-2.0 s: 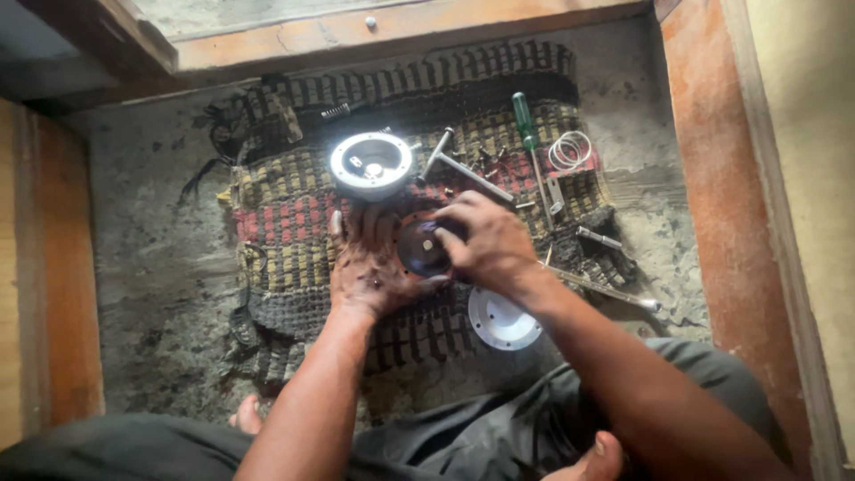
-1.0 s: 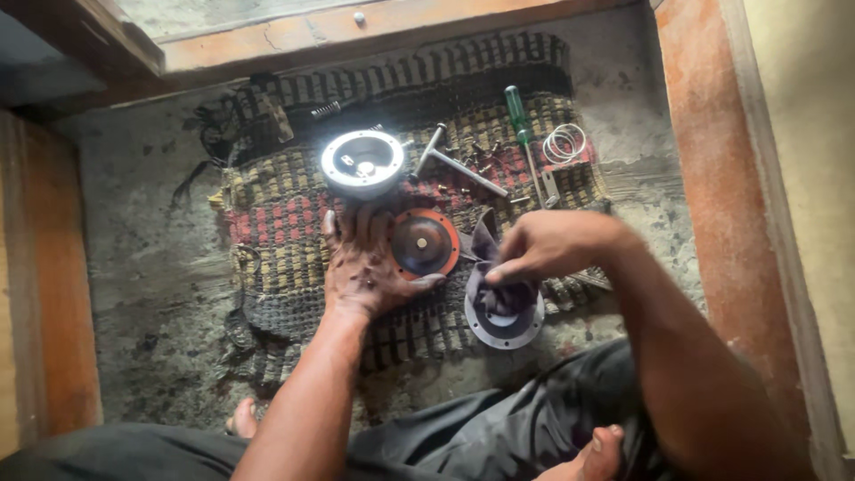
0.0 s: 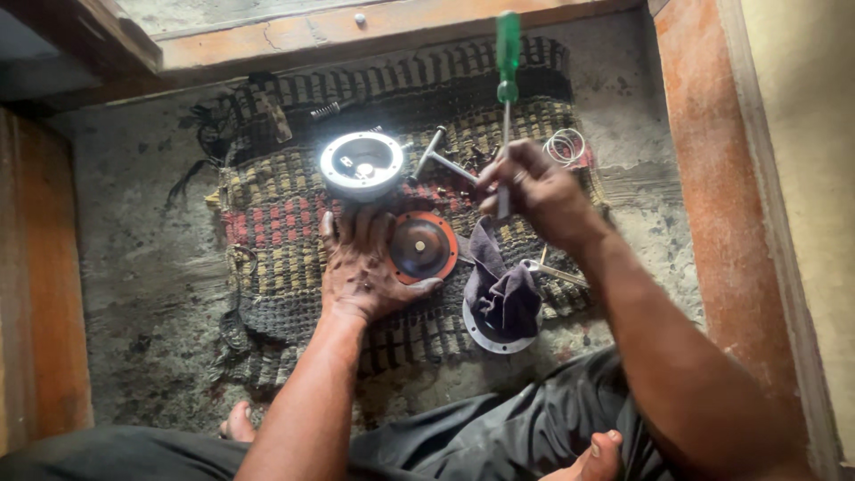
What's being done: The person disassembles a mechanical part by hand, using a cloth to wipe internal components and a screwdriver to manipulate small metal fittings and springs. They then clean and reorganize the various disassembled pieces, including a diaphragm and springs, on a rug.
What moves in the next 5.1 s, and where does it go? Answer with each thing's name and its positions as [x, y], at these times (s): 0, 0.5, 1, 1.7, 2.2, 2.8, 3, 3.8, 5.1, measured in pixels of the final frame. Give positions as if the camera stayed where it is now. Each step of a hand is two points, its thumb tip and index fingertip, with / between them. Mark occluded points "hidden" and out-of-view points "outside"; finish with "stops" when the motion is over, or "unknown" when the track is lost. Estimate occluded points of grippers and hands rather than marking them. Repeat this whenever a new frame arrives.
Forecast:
green-handled screwdriver: [506, 114] [504, 154] [496, 155] [490, 154] [491, 152] [491, 154] [489, 153] [480, 151] [474, 149]
right hand: [501, 169]/[498, 172] [459, 195]/[464, 194] [452, 194]/[459, 197] [450, 194]/[454, 195] [447, 193]/[455, 196] [447, 194]/[454, 197] [447, 193]/[454, 195] [444, 194]/[449, 197] [437, 190]/[444, 193]

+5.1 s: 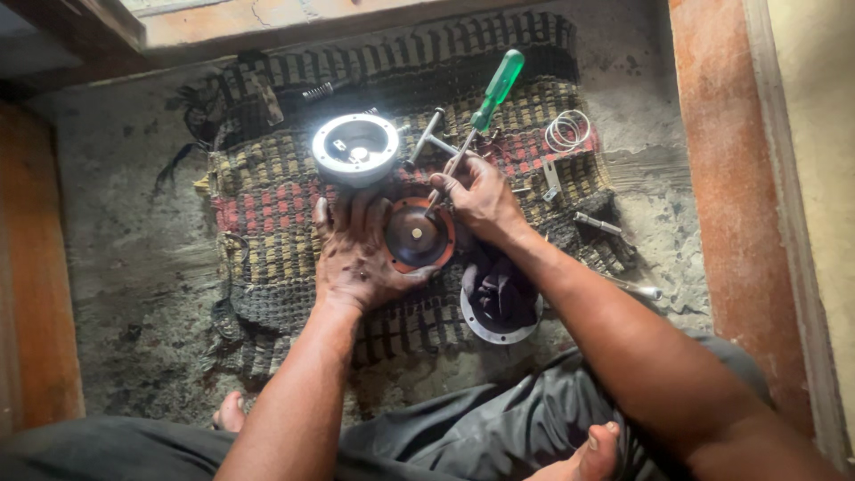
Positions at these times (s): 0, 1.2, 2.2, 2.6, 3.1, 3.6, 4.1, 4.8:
dark purple cloth: [501, 287] [501, 287] [417, 221] [452, 224] [441, 226] [441, 224] [439, 226] [411, 201]
green-handled screwdriver: [474, 132] [475, 132] [501, 138] stops
right hand: [436, 176]/[443, 179] [437, 173]/[442, 173] [415, 237]/[398, 207] [454, 233]/[444, 222] [445, 233]/[430, 214] [442, 233]/[432, 220] [443, 230]/[428, 218] [424, 211]/[412, 197]

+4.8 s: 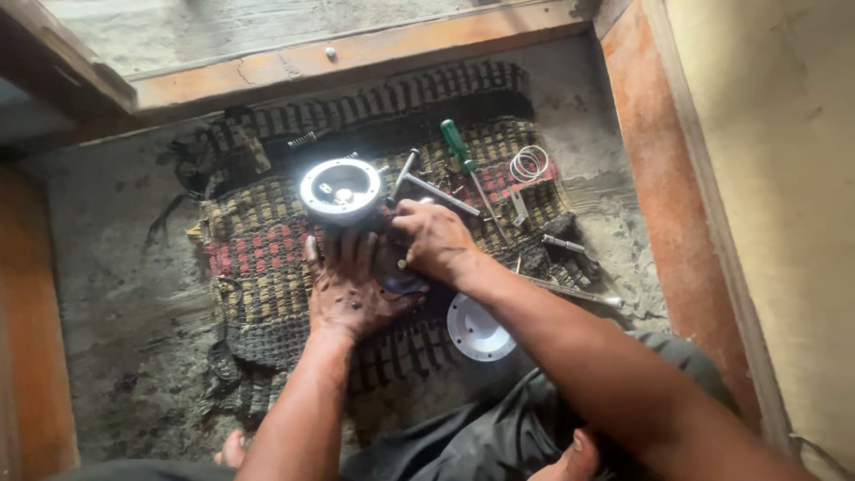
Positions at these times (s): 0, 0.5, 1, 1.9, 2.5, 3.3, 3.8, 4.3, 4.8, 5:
dark purple cloth: [397, 235] [402, 236] [412, 245] [415, 239] [391, 245] [398, 229] [409, 234] [429, 250] [440, 259] [444, 263]
right hand: [409, 244]/[397, 232] [399, 239]/[400, 234] [414, 248]/[405, 244] [412, 241]/[412, 234] [396, 257]/[386, 247] [408, 226]/[397, 218] [411, 243]/[404, 227] [425, 258]/[426, 245] [435, 271]/[434, 265] [429, 293]/[424, 287]

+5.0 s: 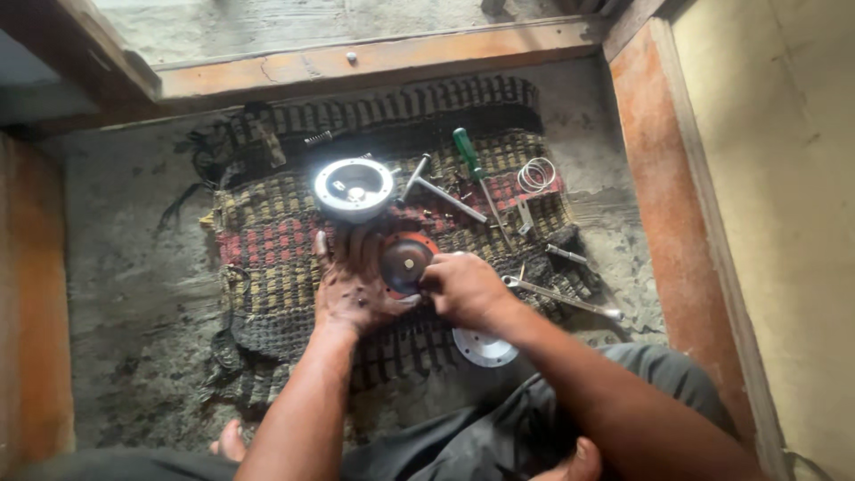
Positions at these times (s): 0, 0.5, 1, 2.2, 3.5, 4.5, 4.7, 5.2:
dark purple cloth: [449, 263] [461, 273] [461, 273] [517, 221] stops
green-handled screwdriver: [481, 180] [483, 184] [454, 226] [493, 191] [487, 187] stops
left hand: [417, 302]/[378, 235] [429, 304]/[405, 237] [406, 262]/[388, 239] [426, 275]/[388, 236] [426, 273]/[392, 231] stops
right hand: [431, 294]/[426, 288] [489, 217]/[497, 207] [457, 278]/[466, 271] [448, 211]/[447, 212] [438, 204]/[444, 205] [435, 206]/[441, 206] stops

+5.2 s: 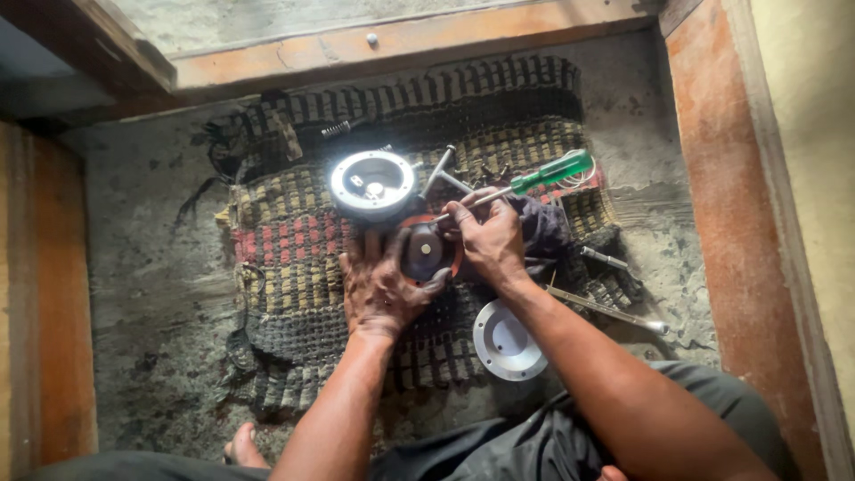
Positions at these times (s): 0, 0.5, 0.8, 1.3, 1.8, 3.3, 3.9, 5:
orange-rimmed round diaphragm: [426, 249] [425, 250] [418, 251] [420, 250] [421, 249] [422, 252] [417, 254] [444, 229]
dark purple cloth: [540, 228] [513, 237] [513, 236] [447, 210] [457, 222] [462, 255] [519, 238] [457, 183]
green-handled screwdriver: [512, 188] [522, 162] [498, 171] stops
left hand: [444, 276]/[411, 227] [448, 286]/[412, 225] [440, 287]/[406, 228] [446, 275]/[397, 216] [444, 275]/[396, 216] [450, 278]/[394, 210] [445, 283]/[398, 209] [382, 174]/[468, 173]
right hand: [452, 205]/[459, 205] [502, 205]/[514, 194] [525, 261]/[528, 208] [431, 233]/[440, 195] [450, 257]/[440, 242] [469, 271]/[453, 248] [516, 214]/[494, 223] [463, 205]/[434, 183]

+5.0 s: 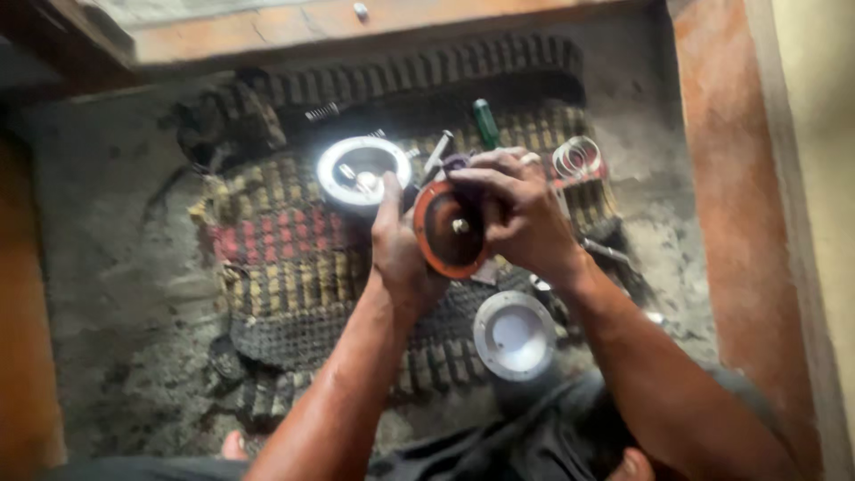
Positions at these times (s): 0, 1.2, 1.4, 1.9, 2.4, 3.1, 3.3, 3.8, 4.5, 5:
orange-rimmed round diaphragm: [453, 228] [461, 235] [452, 239] [351, 174] [417, 200] [456, 208] [445, 207] [416, 202] [392, 198] [434, 217]
dark purple cloth: [470, 180] [474, 181] [461, 188] [501, 221] [410, 232] [482, 228] [499, 267] [459, 208] [422, 365] [422, 365]
small gray sandpaper piece: [485, 274] [485, 274] [485, 274] [485, 274] hidden hidden hidden hidden hidden [469, 197]
left hand: [385, 169]/[479, 168] [397, 177]/[484, 175] [391, 173]/[483, 172] [254, 150]/[327, 113] [369, 184]/[398, 132] [441, 191]/[452, 127] [497, 224]/[484, 137] [372, 176]/[403, 107] [323, 164]/[381, 136] [386, 193]/[437, 149]
right hand: [475, 204]/[446, 181] [462, 224]/[448, 192] [452, 220]/[441, 190] [501, 217]/[476, 212] [444, 267]/[419, 250] [471, 222]/[479, 204] [480, 208]/[482, 207] [460, 234]/[456, 211] [474, 260]/[481, 244] [486, 199]/[466, 183]

